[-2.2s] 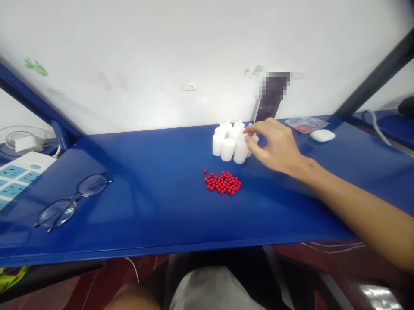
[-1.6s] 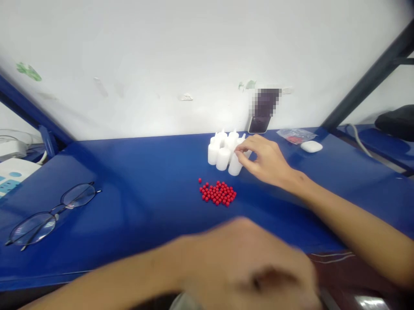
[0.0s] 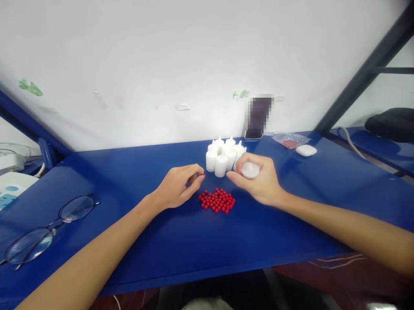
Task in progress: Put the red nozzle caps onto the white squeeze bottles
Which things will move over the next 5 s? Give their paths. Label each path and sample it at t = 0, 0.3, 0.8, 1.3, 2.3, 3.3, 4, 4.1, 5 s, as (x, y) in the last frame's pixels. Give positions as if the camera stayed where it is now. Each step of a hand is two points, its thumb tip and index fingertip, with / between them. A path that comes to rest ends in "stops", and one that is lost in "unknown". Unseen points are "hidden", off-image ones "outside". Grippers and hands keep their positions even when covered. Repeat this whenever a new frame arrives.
white nozzle lid: (246, 170) (230, 182) (231, 192) (213, 184) (181, 171) stops
white nozzle lid: hidden hidden hidden hidden hidden (231, 189) (231, 190) (221, 182) (192, 171)
small red cap: (203, 175) (217, 184) hidden hidden (180, 165) (180, 165) (180, 165) (180, 165) hidden
small red cap: hidden hidden hidden hidden hidden (223, 188) (213, 180) (212, 178) (178, 159)
left hand: (202, 178)/(200, 181) (213, 189)/(216, 187) (222, 197)/(222, 192) (223, 196)/(225, 193) (199, 187)/(209, 188) (215, 190)/(223, 185) (220, 195)/(227, 192) (209, 182)/(211, 180) (190, 179)/(187, 182)
right hand: (227, 175)/(241, 176) (221, 195)/(224, 184) (219, 196)/(228, 195) (221, 194)/(227, 198) (225, 177)/(227, 187) (220, 197)/(230, 196) (221, 193)/(225, 197) (223, 187)/(220, 186) (230, 174)/(226, 177)

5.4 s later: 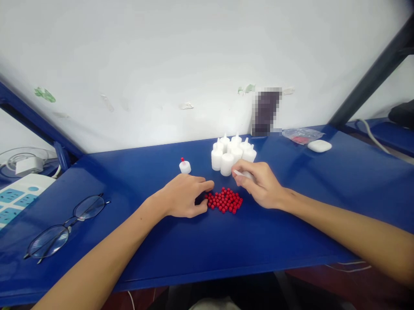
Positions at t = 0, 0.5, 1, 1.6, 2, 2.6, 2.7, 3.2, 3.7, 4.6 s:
white nozzle lid: (243, 174) (242, 179) (236, 180) (238, 191) (241, 193) (242, 194) (242, 194) (194, 156) (181, 152) (185, 163)
small red cap: hidden hidden (213, 183) (229, 188) hidden hidden hidden hidden hidden hidden
left hand: (205, 201)/(204, 196) (211, 197)/(204, 198) (214, 185)/(210, 186) (229, 193)/(223, 193) (231, 197)/(226, 196) (232, 197)/(223, 201) (231, 196)/(224, 201) (181, 154)/(181, 166) (174, 149)/(168, 163) (182, 154)/(177, 165)
right hand: (237, 176)/(236, 181) (237, 181)/(240, 190) (235, 184)/(228, 186) (228, 199)/(241, 200) (226, 198)/(241, 202) (229, 197)/(244, 205) (229, 196)/(242, 204) (224, 188)/(235, 190) (237, 176)/(247, 191) (242, 179)/(239, 188)

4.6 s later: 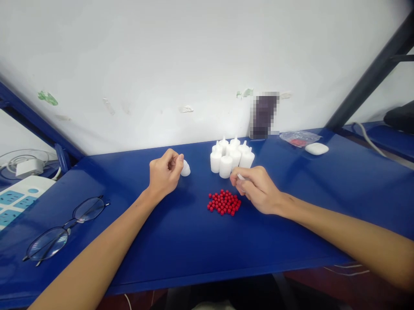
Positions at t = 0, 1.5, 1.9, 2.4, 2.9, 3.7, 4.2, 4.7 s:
white nozzle lid: (184, 165) hidden (193, 190) (182, 158) (184, 165) stops
white nozzle lid: (241, 177) (238, 190) (239, 191) (238, 191) (238, 187) (238, 190) (203, 167) (175, 148)
left hand: (181, 157)/(176, 167) (197, 173)/(192, 180) (196, 170)/(195, 181) (176, 157)/(179, 158) (180, 161)/(181, 164) (224, 196)/(231, 192) (230, 201)/(237, 199) (174, 147)/(171, 148)
right hand: (240, 182)/(237, 190) (227, 192)/(232, 197) (228, 194)/(234, 198) (227, 193)/(234, 198) (227, 189)/(230, 193) (224, 195)/(231, 199) (229, 199)/(235, 209) (232, 186)/(231, 190)

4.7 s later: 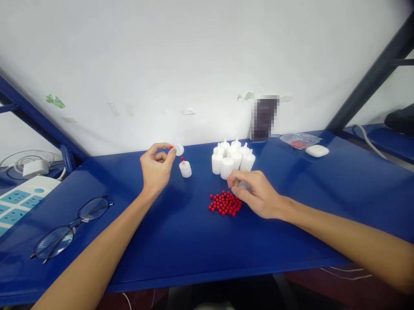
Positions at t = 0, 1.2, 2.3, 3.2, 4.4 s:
white nozzle lid: (178, 150) (184, 162) stops
white nozzle lid: (244, 185) (235, 186) (196, 160) (183, 158) (182, 158)
stack of white nozzle lids: (226, 168) (226, 168) (226, 168) (229, 180) (236, 177)
small red cap: (171, 147) (182, 154) hidden hidden hidden
small red cap: hidden (217, 183) (186, 157) (180, 149) (179, 149)
left hand: (177, 149)/(174, 150) (215, 188)/(218, 185) (191, 158)/(188, 159) (182, 152)/(182, 150) (213, 196)/(221, 197)
right hand: (233, 188)/(232, 192) (225, 193)/(226, 194) (232, 176)/(227, 159) (229, 174)/(230, 172) (230, 181)/(225, 175)

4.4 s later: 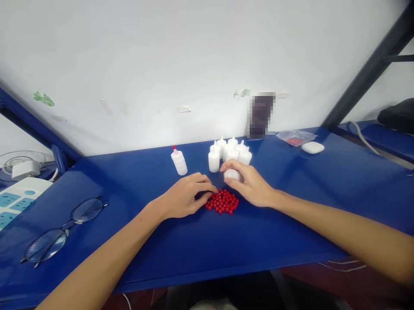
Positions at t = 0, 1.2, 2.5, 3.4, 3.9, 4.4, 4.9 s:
stack of white nozzle lids: (232, 175) (232, 177) (232, 177) (232, 177) (232, 176) (230, 176) (226, 184)
left hand: (210, 194)/(218, 195) (219, 194)/(219, 195) (216, 188)/(201, 192) (214, 191)/(202, 190) (210, 190)/(202, 192) (208, 186)/(198, 191) (215, 183)/(205, 189)
right hand: (227, 178)/(222, 173) (225, 180)/(221, 177) (225, 180)/(221, 179) (225, 180)/(221, 178) (224, 179)/(221, 178) (224, 179)/(218, 176) (213, 191)/(218, 186)

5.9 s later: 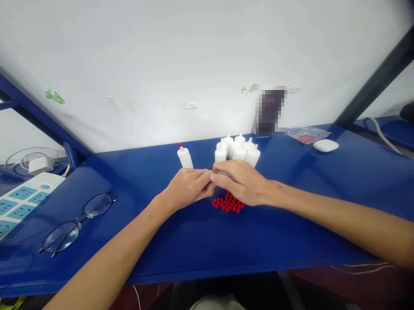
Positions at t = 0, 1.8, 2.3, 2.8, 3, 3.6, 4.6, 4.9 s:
stack of white nozzle lids: hidden hidden hidden (215, 178) (228, 174) hidden (233, 167) (230, 166)
white nozzle lid: hidden (212, 171) (207, 169) (205, 170) (204, 170) (201, 171) stops
small red cap: hidden (207, 165) (204, 163) (202, 164) (201, 164) (198, 165) hidden hidden
left hand: (214, 179)/(206, 188) (212, 176)/(199, 184) (207, 173)/(196, 183) unknown

